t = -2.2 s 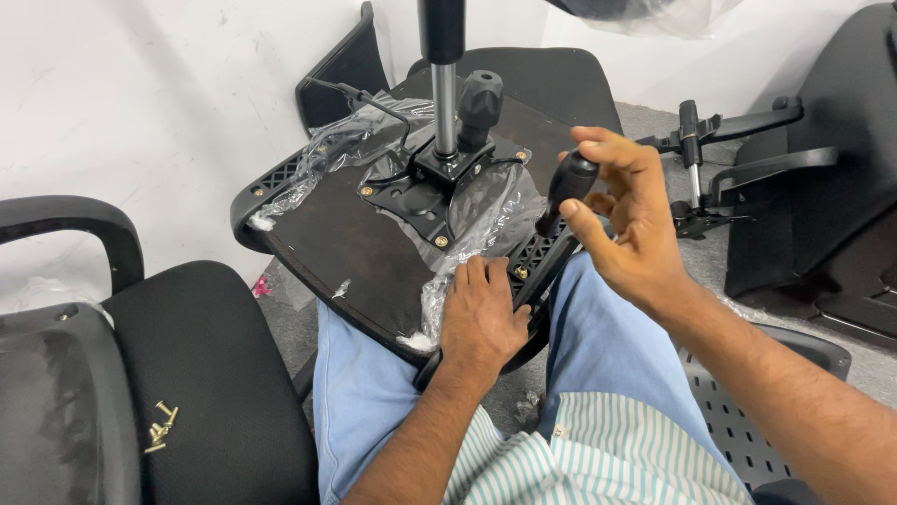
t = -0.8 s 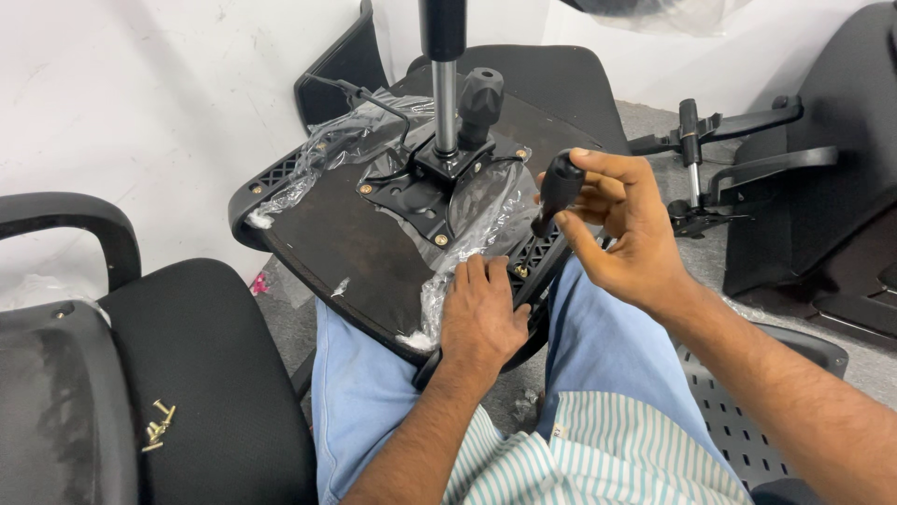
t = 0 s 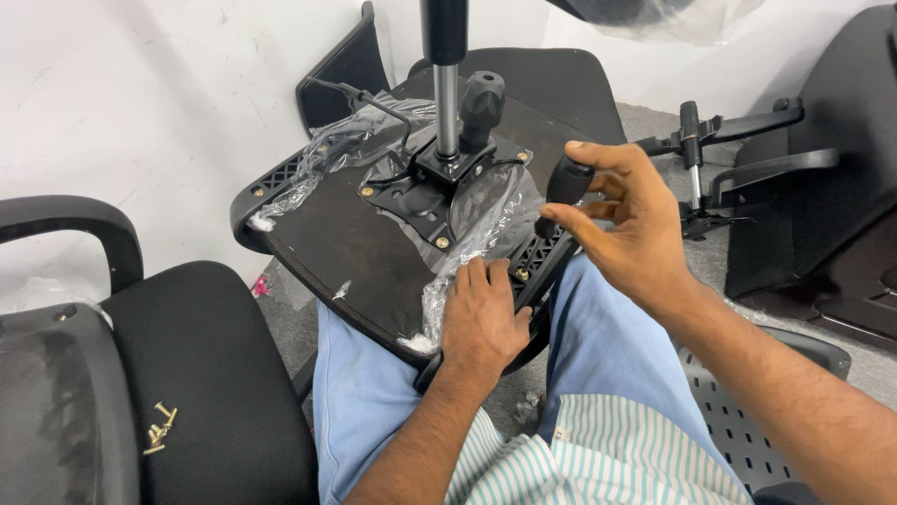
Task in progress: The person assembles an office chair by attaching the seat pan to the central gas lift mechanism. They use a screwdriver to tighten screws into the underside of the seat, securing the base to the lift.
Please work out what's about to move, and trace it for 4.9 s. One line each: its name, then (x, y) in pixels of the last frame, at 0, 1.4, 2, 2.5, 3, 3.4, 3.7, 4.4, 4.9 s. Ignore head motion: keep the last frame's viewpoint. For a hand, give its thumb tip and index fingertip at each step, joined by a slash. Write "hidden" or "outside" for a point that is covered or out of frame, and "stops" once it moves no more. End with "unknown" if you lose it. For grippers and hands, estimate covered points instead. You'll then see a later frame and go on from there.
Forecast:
left hand: (526, 314)/(498, 263) (523, 258)/(530, 249) (522, 260)/(531, 252) (522, 263)/(530, 249) (525, 264)/(530, 254) (544, 257)/(529, 239) (542, 248)/(532, 240) (542, 251)/(528, 239) (541, 249)/(534, 210)
right hand: (549, 215)/(573, 158) (560, 214)/(593, 153) (563, 214)/(591, 161) (566, 220)/(595, 164) (560, 219)/(571, 160) (543, 213)/(571, 150) (540, 215)/(567, 151) (556, 215)/(572, 160) (552, 219)/(560, 162)

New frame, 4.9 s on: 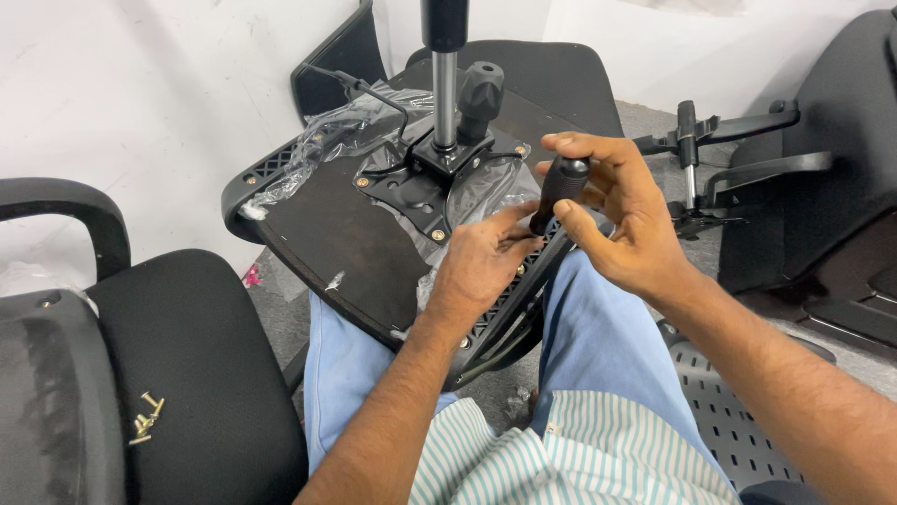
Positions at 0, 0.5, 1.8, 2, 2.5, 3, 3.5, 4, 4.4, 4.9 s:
left hand: (544, 244)/(537, 204) (558, 226)/(547, 208) (563, 220)/(546, 188) (557, 219)/(545, 188) (573, 220)/(547, 193) (574, 229)/(556, 193) (558, 226)/(546, 193) (546, 228)/(542, 197) (573, 235)/(552, 200) (551, 226)/(546, 200)
right hand: (557, 213)/(568, 155) (542, 199)/(575, 140) (548, 199)/(574, 152) (573, 201)/(580, 158) (555, 200)/(585, 163) (552, 212)/(595, 160) (550, 212)/(584, 159) (561, 203)/(583, 154) (552, 212)/(598, 163) (563, 202)/(570, 159)

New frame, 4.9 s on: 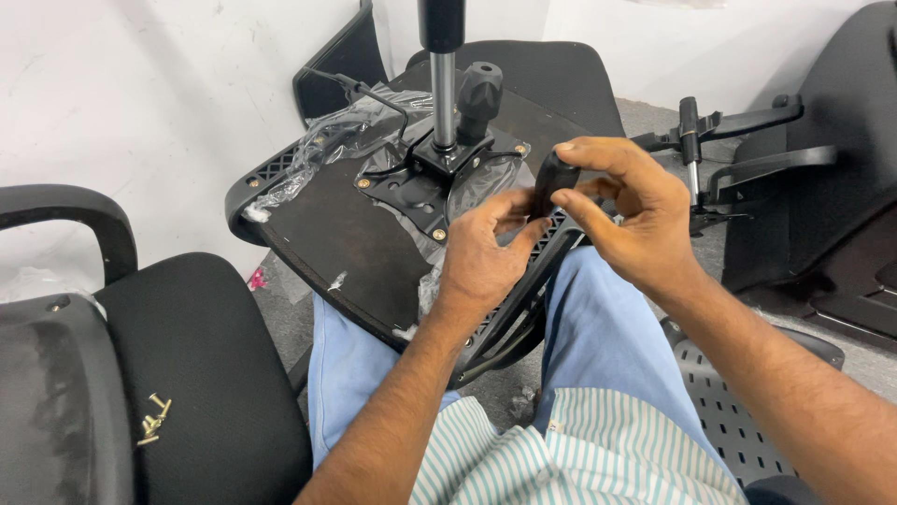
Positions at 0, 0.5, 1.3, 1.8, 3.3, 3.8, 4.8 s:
left hand: (549, 224)/(545, 198) (560, 218)/(531, 189) (553, 222)/(535, 196) (569, 226)/(537, 188) (546, 226)/(540, 198) stops
right hand: (561, 199)/(566, 156) (584, 184)/(560, 157) (581, 190)/(562, 149) (544, 205)/(567, 163) (552, 198)/(564, 153) (549, 196)/(567, 151) (546, 193)/(565, 147)

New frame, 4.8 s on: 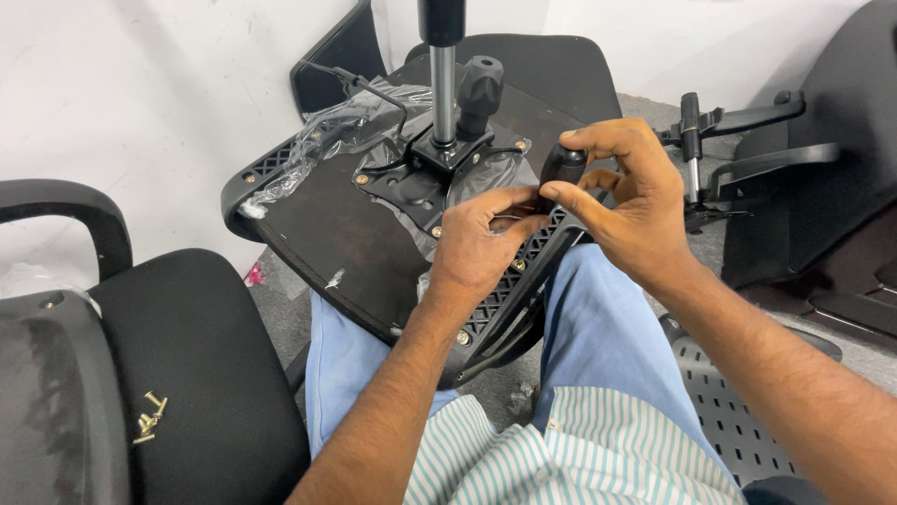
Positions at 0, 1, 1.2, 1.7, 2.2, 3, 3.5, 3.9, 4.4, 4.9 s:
right hand: (548, 190)/(567, 143) (542, 188)/(564, 143) (553, 196)/(558, 147) (530, 191)/(582, 142) (555, 196)/(545, 136) (553, 181)/(578, 136) (551, 193)/(560, 139) (542, 184)/(584, 136) (572, 186)/(591, 142) (556, 179)/(601, 137)

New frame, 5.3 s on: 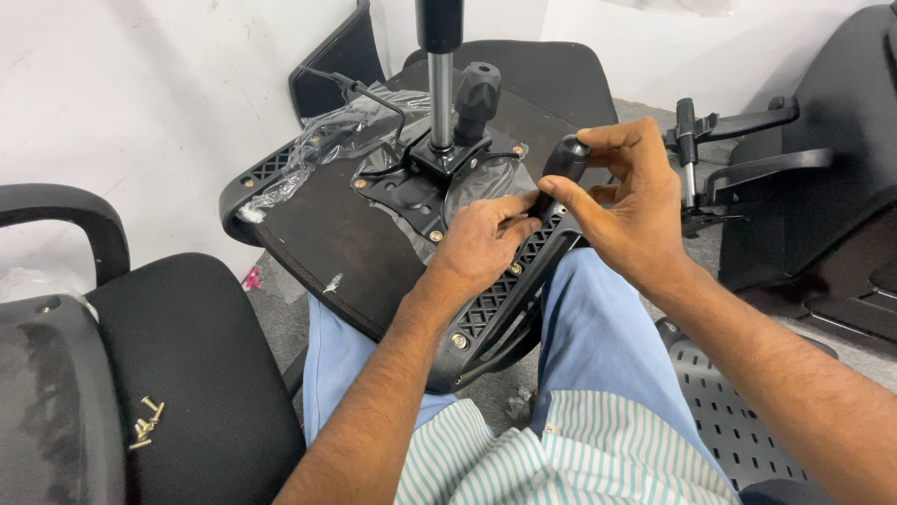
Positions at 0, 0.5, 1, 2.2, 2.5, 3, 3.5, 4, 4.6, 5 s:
black-handled screwdriver: (558, 175) (558, 173) (560, 174) (540, 182) (539, 181) (540, 174) (540, 176) (550, 175) stops
right hand: (547, 183)/(588, 142) (547, 183)/(588, 141) (549, 186)/(588, 140) (550, 188)/(529, 146) (538, 186)/(529, 143) (531, 176)/(537, 133) (549, 192)/(532, 135) (545, 190)/(555, 135) (536, 196)/(547, 137) (554, 189)/(552, 134)

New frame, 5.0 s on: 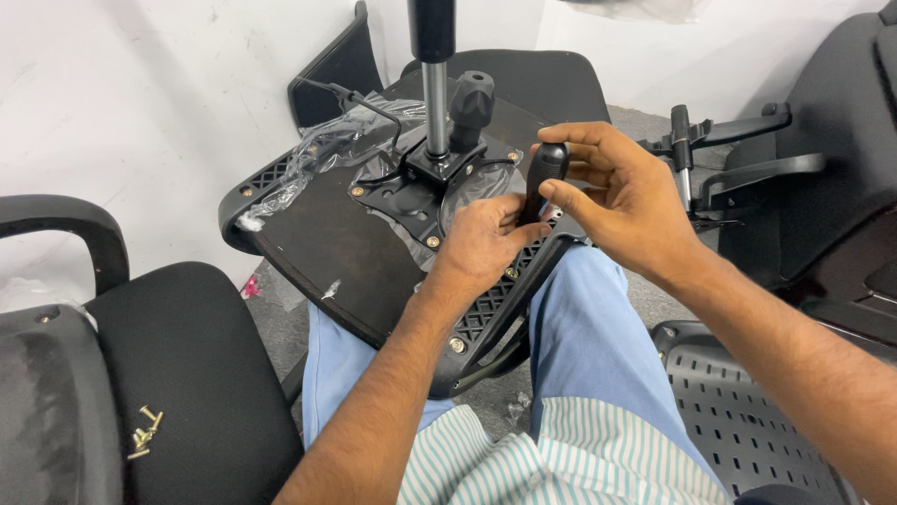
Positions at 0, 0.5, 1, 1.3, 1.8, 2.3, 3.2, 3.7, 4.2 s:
right hand: (547, 192)/(545, 139) (547, 190)/(545, 138) (543, 189)/(532, 133) (549, 189)/(543, 133) (550, 187)/(540, 130) (555, 187)/(543, 135) (545, 197)/(566, 153) (565, 200)/(543, 155) (561, 198)/(554, 151)

